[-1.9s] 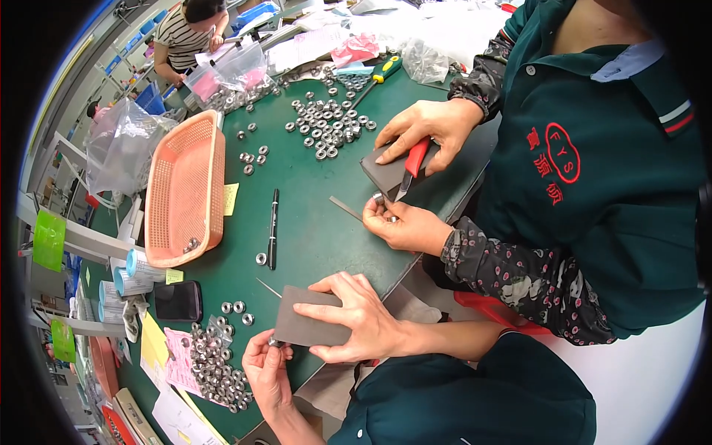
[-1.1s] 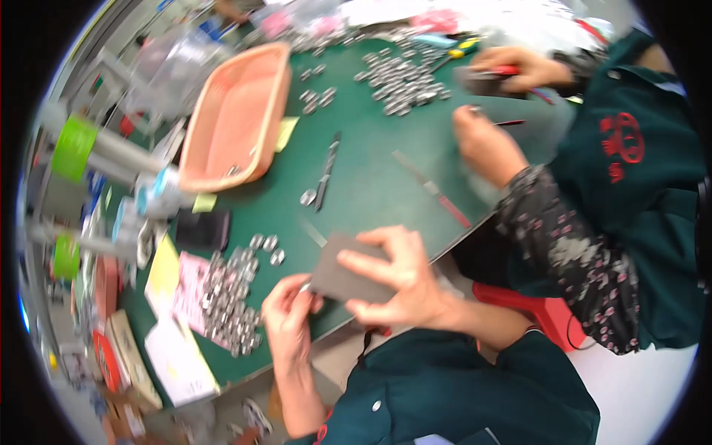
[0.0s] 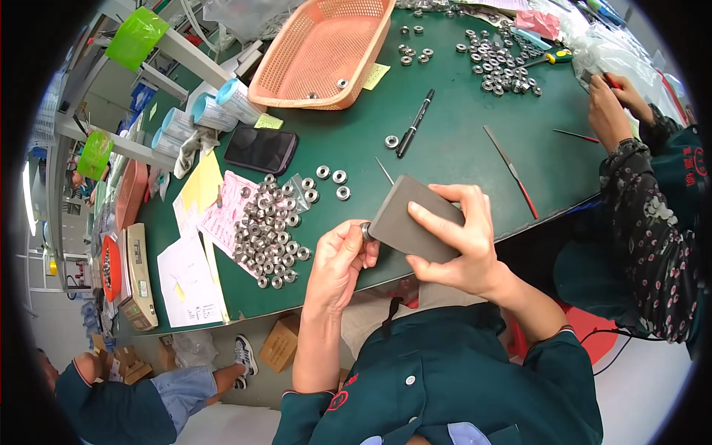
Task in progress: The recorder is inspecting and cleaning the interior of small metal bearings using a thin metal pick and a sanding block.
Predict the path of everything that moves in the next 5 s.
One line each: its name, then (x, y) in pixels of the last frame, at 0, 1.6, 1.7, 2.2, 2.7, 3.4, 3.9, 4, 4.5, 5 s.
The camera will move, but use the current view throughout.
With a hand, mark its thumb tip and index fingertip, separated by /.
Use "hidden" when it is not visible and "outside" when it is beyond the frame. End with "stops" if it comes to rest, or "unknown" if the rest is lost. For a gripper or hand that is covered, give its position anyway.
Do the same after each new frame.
gray sanding block: (416, 220) (416, 217) (417, 216) (415, 215) (456, 174) (451, 183) stops
small metal bearing: (366, 230) (367, 229) (368, 229) (367, 228) (365, 226) (367, 224) (360, 225) (357, 223) stops
left hand: (351, 225)/(378, 228) (354, 222)/(378, 227) (354, 222)/(378, 228) (352, 222)/(376, 229) (350, 223)/(369, 221) (356, 224)/(371, 215) (347, 219)/(368, 209) (345, 219)/(365, 211) (338, 220)/(355, 218) (338, 219)/(355, 210)
right hand: (418, 256)/(412, 208) (417, 253)/(410, 203) (418, 251)/(411, 202) (417, 251)/(408, 205) (440, 210)/(458, 161) (440, 213)/(452, 168) unknown

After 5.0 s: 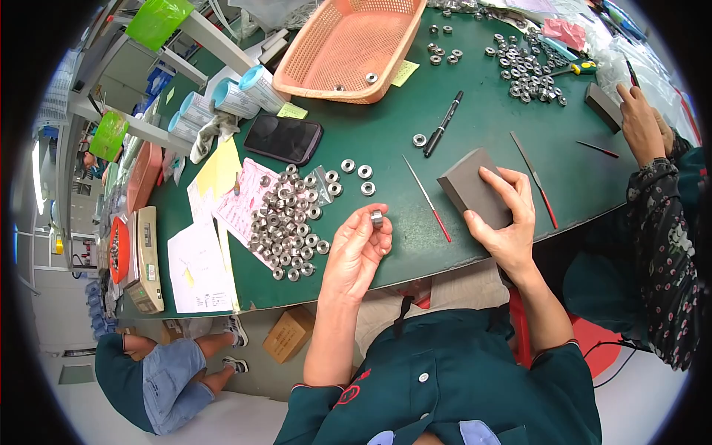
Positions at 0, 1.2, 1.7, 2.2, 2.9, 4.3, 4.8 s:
gray sanding block: (477, 190) (476, 191) (435, 213) (476, 194) stops
thin metal pick with red handle: (427, 198) (427, 198) (427, 198) (427, 198) (427, 198) (438, 241) (434, 243)
small metal bearing: (376, 219) (371, 218) (392, 245) (372, 233) (373, 226) (361, 230) (362, 235)
left hand: (362, 216)/(379, 208) (353, 217)/(373, 222) (383, 236)/(397, 241) (356, 230)/(378, 223) (363, 227)/(380, 219) (337, 227)/(362, 224) (337, 231)/(364, 228)
right hand: (467, 218)/(480, 174) (468, 218)/(480, 174) (444, 253)/(428, 202) (471, 219)/(475, 179) (461, 227)/(469, 195) (483, 245)/(480, 236) (474, 249)/(467, 239)

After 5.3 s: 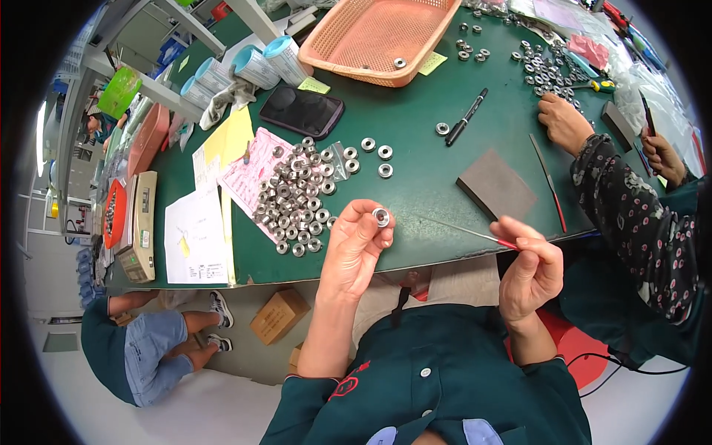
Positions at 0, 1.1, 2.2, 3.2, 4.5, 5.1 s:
thin metal pick with red handle: (476, 234) (417, 234) (475, 231) (447, 229) stops
small metal bearing: (380, 217) (385, 232) (385, 227) (397, 230) (390, 232) (391, 233)
left hand: (364, 218)/(374, 211) (360, 226)/(379, 222) (374, 231)/(377, 212) (379, 227)/(397, 222) (385, 238)/(384, 201) (382, 241)/(373, 197)
right hand: (522, 250)/(517, 239) (462, 240)/(461, 235) (526, 244)/(528, 234) (470, 230)/(482, 223) (459, 239)/(474, 232) (486, 235)/(493, 230)

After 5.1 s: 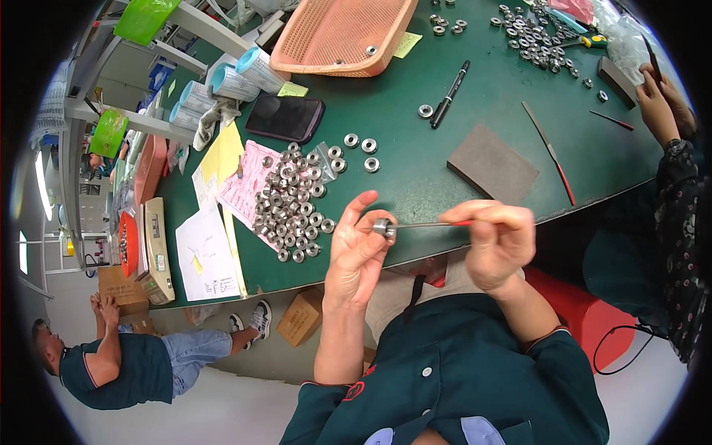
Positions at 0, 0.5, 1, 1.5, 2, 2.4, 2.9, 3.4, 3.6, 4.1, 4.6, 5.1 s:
gray sanding block: (493, 166) (493, 166) (493, 166) (493, 166) (493, 166) (493, 166) (493, 166) (493, 166) (490, 166) (416, 186) (488, 165) (478, 162)
thin metal pick with red handle: (438, 225) (449, 227) (435, 232) (467, 243) (487, 222) (444, 201) (419, 186) stops
small metal bearing: (384, 228) (374, 219) (375, 228) (356, 224) (367, 228) (361, 211) (365, 205) (368, 204) (371, 204) (379, 202) (387, 200) (390, 213)
left hand: (372, 239)/(362, 193) (375, 231)/(351, 192) (379, 241)/(357, 188) (358, 239)/(338, 190) (367, 249)/(341, 194) (346, 223)/(356, 202) (350, 211)/(360, 191) (351, 208)/(367, 186) (352, 206)/(366, 190) (378, 213)/(388, 198) (379, 209)/(368, 183) (379, 222)/(372, 193)
right hand: (479, 221)/(486, 215) (493, 240)/(505, 227) (451, 245)/(466, 233) (492, 264)/(512, 254) (539, 245)/(540, 227) (453, 237)/(461, 224) (437, 237)/(438, 221) (482, 190)/(504, 139) (480, 195)/(502, 140) (425, 222)/(428, 166) (477, 198)/(499, 151) (464, 199)/(482, 152)

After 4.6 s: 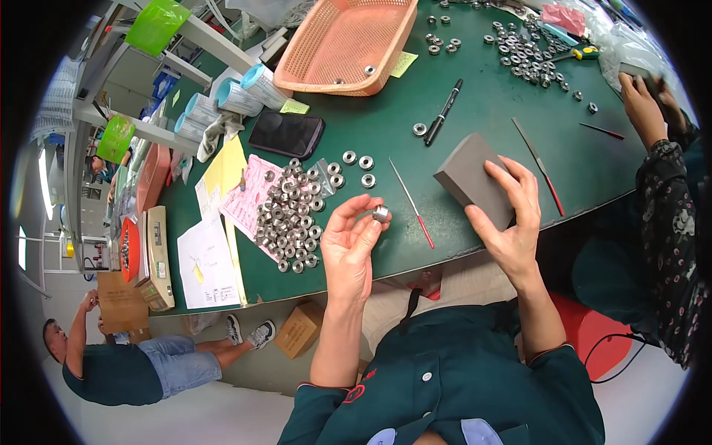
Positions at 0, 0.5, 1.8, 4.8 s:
gray sanding block: (476, 180) (468, 177) (461, 197) (504, 166)
small metal bearing: (382, 215) (384, 227) (369, 215) (335, 59)
left hand: (374, 222)/(364, 198) (374, 235)/(368, 208) (351, 216)/(368, 217) (341, 61)/(334, 48)
right hand: (466, 211)/(487, 167) (454, 212)/(470, 168) (452, 235)/(465, 185) (487, 196)/(512, 158)

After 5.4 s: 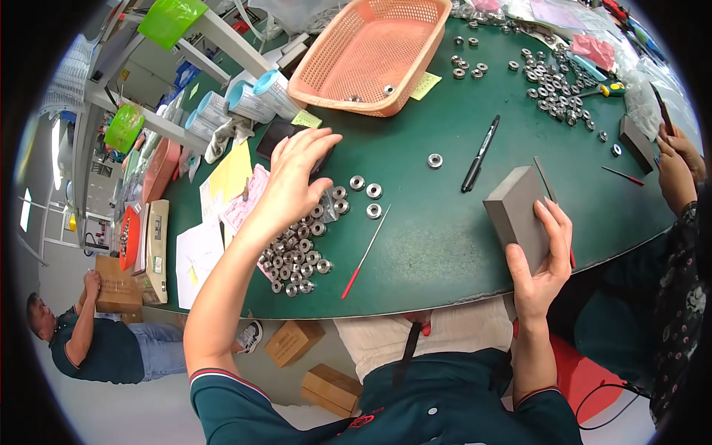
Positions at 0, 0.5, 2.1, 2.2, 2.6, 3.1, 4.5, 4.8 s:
gray sanding block: (518, 215) (518, 216) (505, 215) (502, 216) (488, 224) (462, 217) (455, 214) (446, 210)
small metal bearing: (357, 182) (357, 181) (400, 216) (402, 217) (411, 210) (406, 211) (413, 221) (403, 216)
left hand: (329, 177)/(331, 153) (354, 194)/(349, 177) (395, 225)/(400, 200) (397, 225)/(403, 200) (402, 212)/(413, 201) (391, 207)/(404, 200) (407, 228)/(404, 214) (405, 227)/(400, 213)

